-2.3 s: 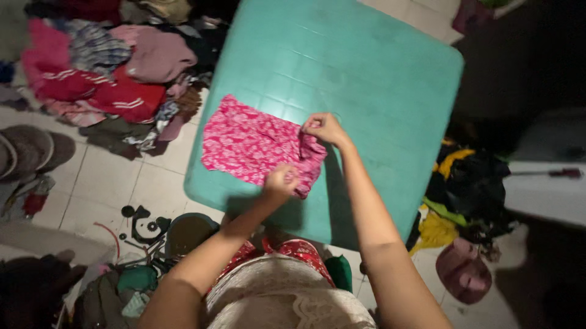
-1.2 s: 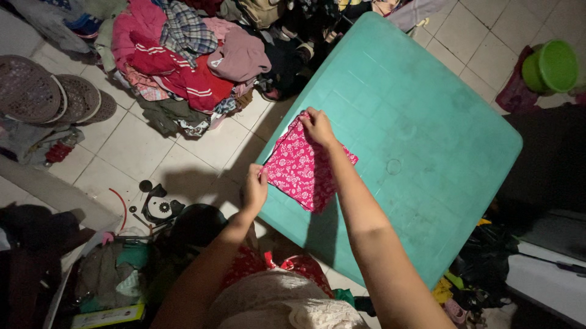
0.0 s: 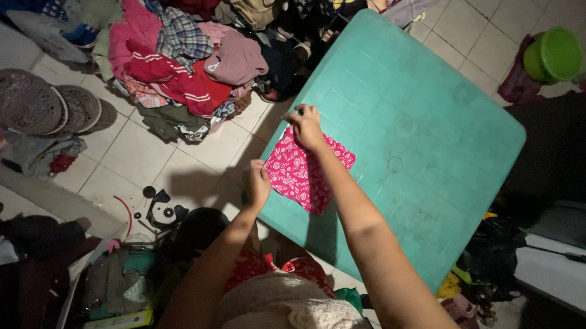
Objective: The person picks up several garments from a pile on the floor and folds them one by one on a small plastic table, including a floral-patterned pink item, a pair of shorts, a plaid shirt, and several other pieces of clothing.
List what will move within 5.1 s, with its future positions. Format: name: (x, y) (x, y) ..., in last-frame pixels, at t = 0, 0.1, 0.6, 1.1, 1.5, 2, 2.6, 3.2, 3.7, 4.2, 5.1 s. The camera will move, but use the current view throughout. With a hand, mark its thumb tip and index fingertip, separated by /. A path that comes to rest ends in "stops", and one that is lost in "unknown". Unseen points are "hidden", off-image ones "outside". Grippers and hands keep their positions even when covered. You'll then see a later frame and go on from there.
pink floral garment: (306, 168) (306, 167) (315, 162) (316, 166) (314, 170) (318, 175) (314, 172) (308, 179) (307, 179) (316, 168) (399, 53)
left hand: (265, 166)/(263, 163) (266, 164)/(262, 157) (305, 126)/(296, 122) (312, 129)/(315, 119) (306, 121)/(306, 120) (280, 197)/(295, 186) (290, 199)/(292, 187) (332, 175)/(345, 157) (325, 175)/(326, 166) (330, 151)/(330, 151) (374, 64)/(372, 54)
right hand: (295, 124)/(289, 118) (303, 118)/(302, 105) (348, 152)/(361, 150) (352, 159)/(365, 150) (355, 165)/(363, 160) (320, 220)/(328, 209) (330, 212)/(330, 211) (310, 209)/(323, 216) (313, 202)/(317, 200) (332, 185)/(332, 187) (405, 91)/(407, 81)

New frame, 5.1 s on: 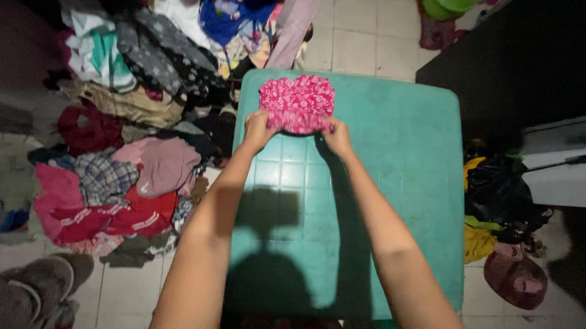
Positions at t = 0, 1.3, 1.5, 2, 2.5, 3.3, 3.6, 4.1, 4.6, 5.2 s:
pink floral garment: (297, 106) (298, 125) (296, 118) (296, 110) (294, 117) (300, 123) stops
dusty pink drawstring shorts: (168, 165) (168, 165) (168, 165) (168, 165) (168, 165) (168, 165) (186, 157) (154, 168) (213, 216) (325, 223)
left hand: (281, 128)/(273, 120) (264, 103)/(253, 95) (288, 119)/(281, 106) (264, 133)/(259, 133) (259, 155)/(252, 148) (186, 222)/(176, 211) (175, 216)/(168, 207) (120, 204)/(117, 199) (186, 205)/(190, 195) (296, 241)/(294, 233)
right hand: (324, 131)/(320, 123) (331, 101)/(339, 93) (305, 121)/(308, 103) (328, 128)/(340, 119) (326, 148)/(333, 141) (184, 193)/(181, 187) (169, 179)/(171, 181) (155, 167)/(146, 168) (225, 238)/(231, 232) (362, 248)/(374, 232)

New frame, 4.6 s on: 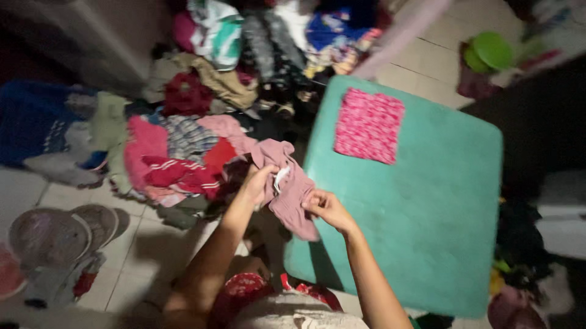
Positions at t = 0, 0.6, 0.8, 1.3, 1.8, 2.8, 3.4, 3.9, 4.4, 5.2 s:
dusty pink drawstring shorts: (287, 187) (388, 229) (392, 243) (423, 270) (446, 261) (463, 281) (466, 292) (461, 278) (453, 257) (397, 241)
left hand: (277, 167)/(281, 160) (356, 229)/(351, 223) (366, 251)/(364, 228) (404, 232)/(397, 225) (398, 214)/(408, 208) (460, 270)/(459, 255) (435, 272)/(453, 271) (460, 278)/(449, 263) (459, 255)/(455, 240) (354, 230)/(337, 216)
right hand: (302, 205)/(306, 203) (417, 249)/(429, 239) (408, 262)/(413, 244) (467, 282)/(464, 265) (503, 278)/(507, 271) (469, 282)/(478, 267) (486, 290)/(482, 277) (484, 274)/(487, 249) (484, 267)/(457, 248) (376, 244)/(379, 228)

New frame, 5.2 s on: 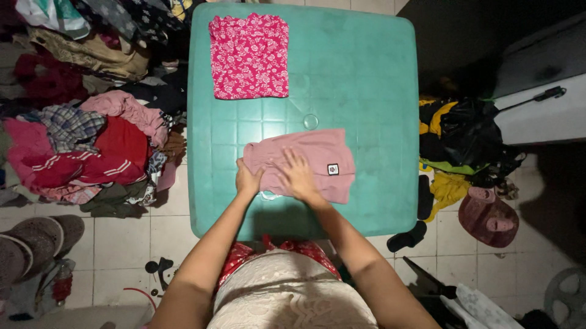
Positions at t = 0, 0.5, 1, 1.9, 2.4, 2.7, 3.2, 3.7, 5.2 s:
dusty pink drawstring shorts: (300, 165) (299, 164) (293, 160) (294, 161) (287, 162) (311, 162) (313, 161) (316, 161) (367, 78)
left hand: (264, 168)/(244, 159) (265, 161)/(251, 143) (251, 147)/(241, 138) (265, 167)/(238, 152) (256, 159)/(234, 150) (303, 158)/(290, 136) (323, 188)/(323, 176) (309, 161)/(305, 154) (355, 89)/(348, 65)
right hand: (279, 175)/(275, 158) (336, 155)/(350, 143) (339, 131)/(344, 126) (331, 153)/(355, 139) (322, 161)/(338, 153) (340, 155)/(338, 149) (331, 164)/(343, 148) (325, 167)/(345, 161) (381, 84)/(394, 75)

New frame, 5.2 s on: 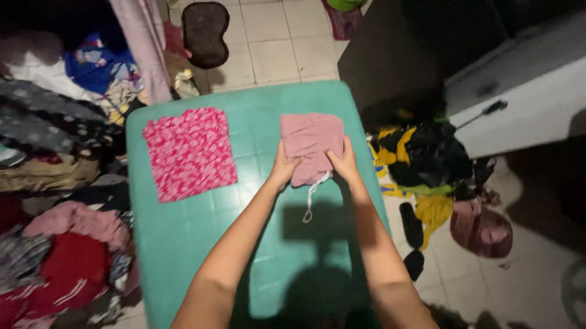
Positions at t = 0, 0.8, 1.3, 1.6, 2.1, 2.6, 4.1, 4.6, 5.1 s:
dusty pink drawstring shorts: (311, 146) (318, 111) (316, 112) (319, 114) (318, 113) (315, 114) (305, 122) stops
left hand: (302, 158)/(290, 136) (317, 134)/(288, 114) (312, 135)/(289, 117) (329, 162)/(324, 153) (322, 147)/(318, 144) (312, 156)/(310, 148) (287, 204)/(287, 192) (173, 266)/(173, 263) (75, 283)/(58, 285)
right hand: (326, 149)/(338, 136) (332, 142)/(345, 140) (331, 161)/(342, 159) (331, 164)/(334, 161) (329, 128)/(331, 122) (326, 137)/(329, 129) (303, 174)/(300, 170) (186, 252)/(184, 253) (125, 306)/(120, 305)

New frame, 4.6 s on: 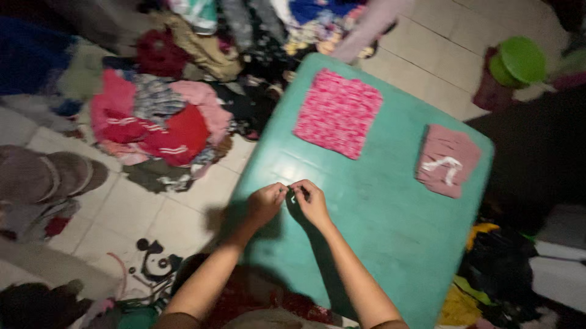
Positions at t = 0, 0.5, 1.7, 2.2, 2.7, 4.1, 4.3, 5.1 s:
plaid shorts with black waistband: (157, 96) (157, 96) (180, 94) (239, 186) (325, 176) (350, 211) (336, 197) (352, 194)
left hand: (284, 191)/(284, 189) (185, 150)/(174, 142) (177, 106)/(177, 98) (213, 146)/(211, 136) (243, 145)/(245, 136) (298, 228)/(287, 212) (294, 224)/(286, 211) (304, 201)/(303, 193)
right hand: (297, 189)/(294, 188) (211, 193)/(207, 190) (217, 144)/(233, 119) (266, 170)/(276, 171) (411, 234)/(419, 232) (380, 257)/(394, 256) (367, 261)/(378, 254) (383, 248)/(401, 240)

